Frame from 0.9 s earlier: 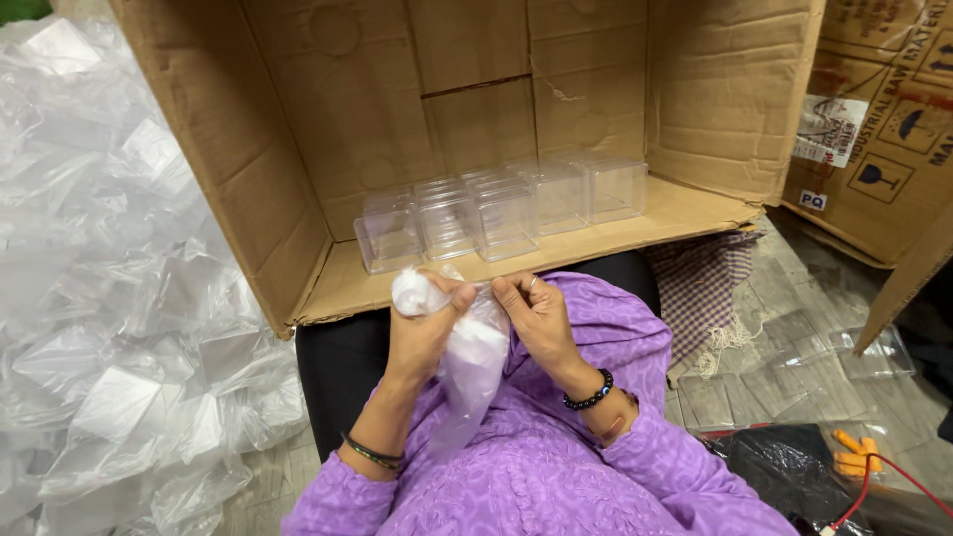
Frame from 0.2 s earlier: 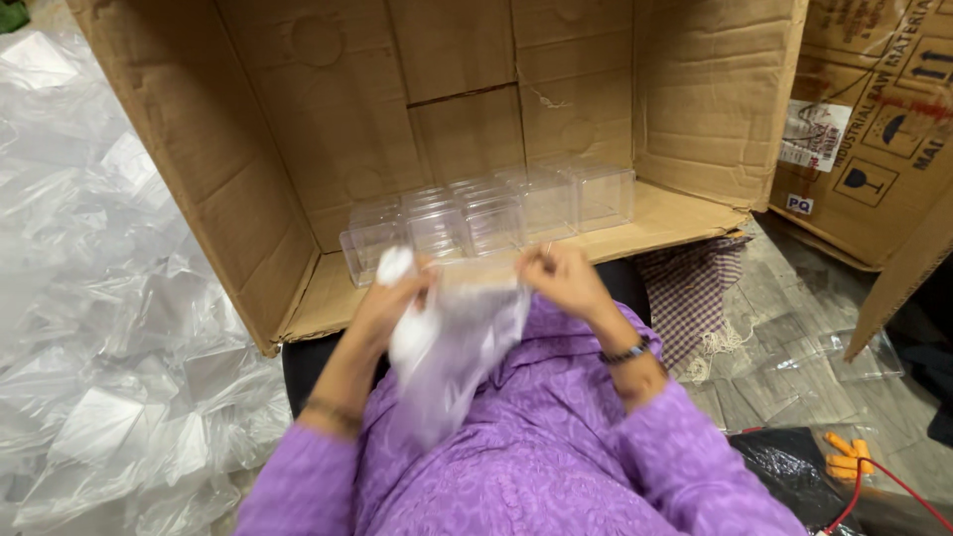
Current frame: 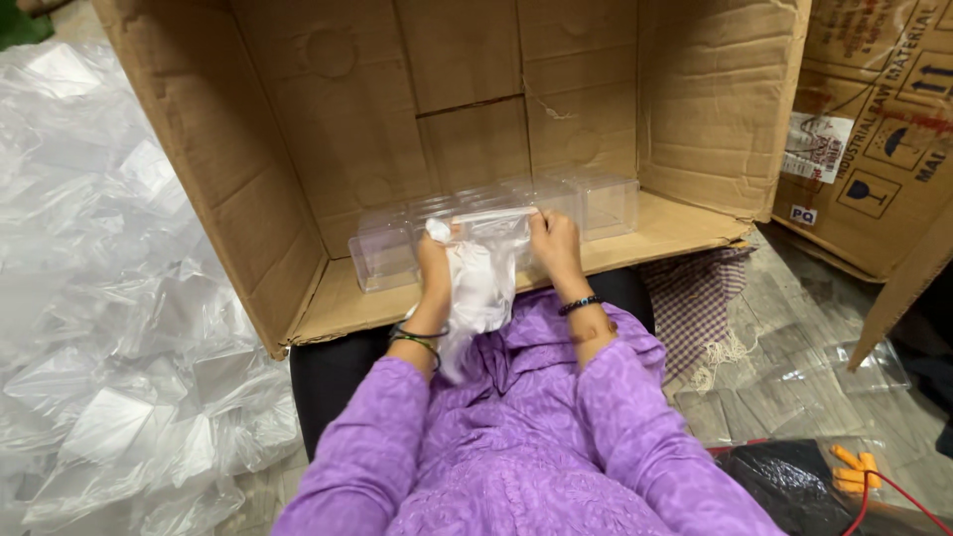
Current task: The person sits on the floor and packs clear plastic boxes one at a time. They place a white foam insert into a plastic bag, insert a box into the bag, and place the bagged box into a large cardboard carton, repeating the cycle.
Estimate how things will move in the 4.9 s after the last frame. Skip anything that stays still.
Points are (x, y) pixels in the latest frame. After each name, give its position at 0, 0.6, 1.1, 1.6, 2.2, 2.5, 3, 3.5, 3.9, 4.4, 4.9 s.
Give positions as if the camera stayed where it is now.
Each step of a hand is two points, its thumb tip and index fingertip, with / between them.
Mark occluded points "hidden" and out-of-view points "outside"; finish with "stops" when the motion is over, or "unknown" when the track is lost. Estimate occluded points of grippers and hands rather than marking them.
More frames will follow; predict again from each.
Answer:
bunch of white plastic bags: (444, 241) (431, 317) (161, 374) (299, 351) (366, 334) (380, 350) (320, 272) (356, 347) (350, 360) (141, 355) (261, 368)
clear plastic bag: (482, 283) (484, 344) (244, 396) (241, 426) stops
clear plastic box: (494, 243) (488, 335) (246, 402) (247, 430) stops
clear plastic bag: hidden hidden hidden hidden (415, 392) (404, 427) (361, 329) (355, 309) (396, 377) (228, 380) (168, 411)
clear plastic box: (384, 259) (384, 259) (384, 259) (384, 259) (384, 259) (384, 259) (384, 259) (382, 297) (396, 349) (227, 385) (173, 415)
left hand: (463, 218)/(460, 216) (456, 299)/(473, 303) (117, 304)/(153, 331) (262, 309)/(275, 281) (407, 320)/(399, 321) (412, 335)/(409, 355) (346, 256)/(349, 252) (350, 262)/(353, 257) (369, 323)/(388, 313) (145, 302)/(168, 340) (213, 315)/(232, 294)
right hand: (528, 206)/(530, 213) (512, 261)/(512, 268) (428, 331)/(436, 337) (361, 347)/(354, 293) (431, 315)/(427, 314) (434, 324)/(435, 331) (411, 242)/(416, 235) (417, 253)/(424, 270) (415, 272)/(414, 273) (376, 338)/(385, 339) (338, 352)/(326, 310)

